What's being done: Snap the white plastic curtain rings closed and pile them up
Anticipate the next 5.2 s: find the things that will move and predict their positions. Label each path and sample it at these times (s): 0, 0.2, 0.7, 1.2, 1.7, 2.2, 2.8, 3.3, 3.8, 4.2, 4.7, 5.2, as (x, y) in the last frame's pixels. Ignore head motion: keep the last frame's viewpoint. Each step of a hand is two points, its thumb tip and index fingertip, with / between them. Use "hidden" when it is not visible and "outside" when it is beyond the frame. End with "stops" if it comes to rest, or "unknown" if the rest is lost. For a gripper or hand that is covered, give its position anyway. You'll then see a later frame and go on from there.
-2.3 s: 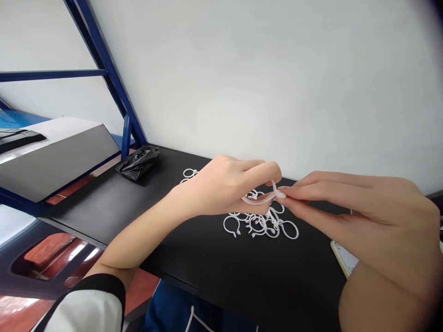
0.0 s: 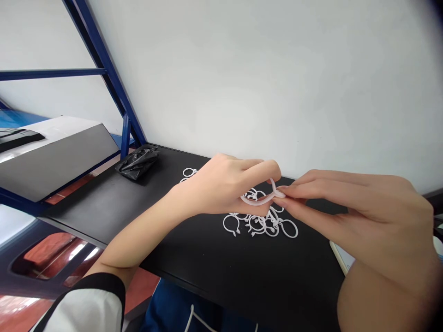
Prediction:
left hand: (269, 193)/(264, 188) (269, 194)/(264, 188) (268, 194)/(264, 187) (267, 195)/(263, 187) (267, 195)/(263, 187) (267, 197)/(263, 187) (268, 198)/(262, 188) (269, 200)/(261, 189) (268, 199)/(261, 189) (268, 200)/(260, 190) (275, 200)/(269, 187) (272, 193)/(271, 183)

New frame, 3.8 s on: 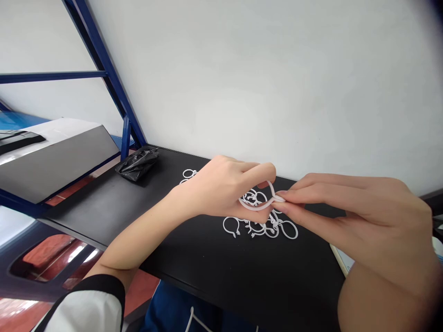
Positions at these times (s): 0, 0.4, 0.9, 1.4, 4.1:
white plastic curtain ring: (257, 194) (257, 194) (261, 193) (263, 189) (220, 187)
left hand: (268, 201)/(260, 191) (268, 202)/(260, 191) (275, 202)/(269, 189) (272, 194)/(271, 184) (219, 191)/(216, 185)
right hand: (285, 199)/(291, 208) (286, 199)/(290, 209) (287, 195)/(291, 203) (285, 189)/(289, 198) (250, 190)/(249, 187)

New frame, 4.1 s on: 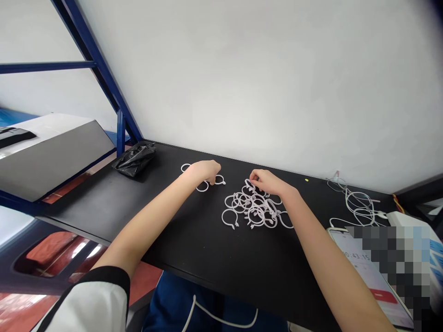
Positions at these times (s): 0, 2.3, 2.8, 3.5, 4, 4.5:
white plastic curtain ring: (251, 185) (255, 180) (256, 180) (256, 177) (261, 168) (260, 167)
white plastic curtain ring: hidden (253, 186) (257, 185) (264, 186) (264, 179) (261, 180)
right hand: (248, 182)/(247, 179) (252, 177)/(252, 177) (253, 178)/(253, 178) (253, 175)/(255, 177) (249, 165)/(254, 169) (249, 167)/(251, 169)

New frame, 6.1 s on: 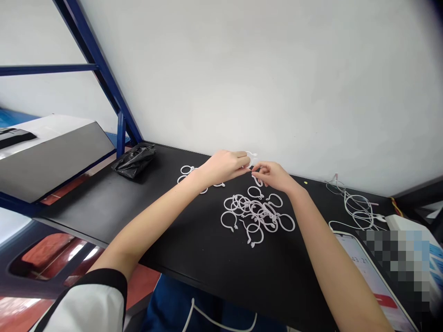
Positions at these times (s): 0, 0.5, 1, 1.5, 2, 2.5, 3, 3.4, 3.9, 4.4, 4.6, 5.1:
white plastic curtain ring: (246, 160) (244, 163) (245, 164) (242, 165) (241, 165) (242, 166) (241, 167) (240, 167) (239, 168) (240, 169) (240, 168) (242, 161)
left hand: (249, 168)/(242, 169) (243, 169)/(238, 173) (238, 168)/(237, 173) (238, 169)/(235, 173) (238, 169)/(236, 173) (240, 175)/(237, 172) (241, 177)/(245, 159) (239, 175)/(245, 164) (237, 176)/(243, 166) (239, 177)/(244, 168) (240, 175)/(245, 166) (244, 170)/(246, 158)
right hand: (251, 173)/(252, 174) (251, 182)/(250, 178) (252, 173)/(251, 170) (247, 171)/(250, 169) (248, 169)/(251, 173) (249, 170)/(253, 172) (249, 170)/(252, 172) (248, 171)/(251, 174) (247, 173)/(250, 173) (247, 175)/(250, 176) (248, 173)/(251, 176) (251, 165)/(252, 166)

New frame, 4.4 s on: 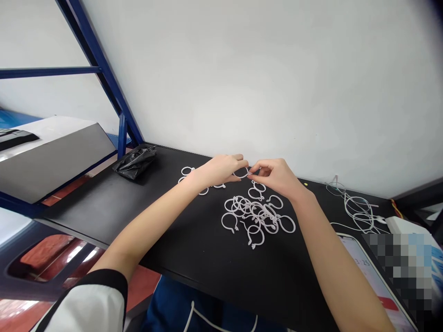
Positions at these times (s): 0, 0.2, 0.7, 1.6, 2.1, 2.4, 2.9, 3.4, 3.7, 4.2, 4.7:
white plastic curtain ring: (241, 171) (241, 169) (243, 162) (258, 174) (254, 181) (254, 180) (253, 180) stops
left hand: (240, 178)/(244, 170) (241, 176)/(246, 168) (245, 171)/(247, 160) (269, 183)/(265, 167) (264, 186)/(257, 179) (264, 187)/(259, 179) (264, 191)/(262, 181) (264, 191)/(261, 184) stops
right hand: (248, 176)/(251, 178) (248, 175)/(251, 177) (252, 167)/(253, 167) (280, 178)/(281, 178) (277, 185)/(279, 186) (280, 188)/(283, 189) (281, 188)/(283, 190) (279, 189)/(281, 190) stops

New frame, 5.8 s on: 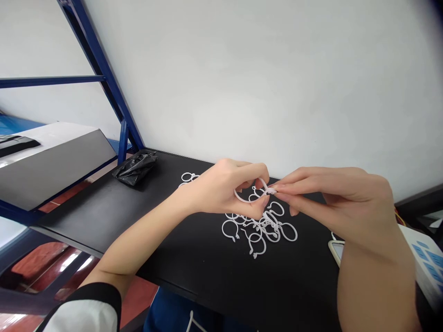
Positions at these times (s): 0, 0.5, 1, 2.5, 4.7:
white plastic curtain ring: (251, 190) (251, 190) (251, 191) (252, 192) (210, 181)
left hand: (262, 200)/(258, 193) (263, 199)/(257, 193) (262, 201)/(259, 193) (263, 203)/(263, 196) (217, 181)/(216, 175)

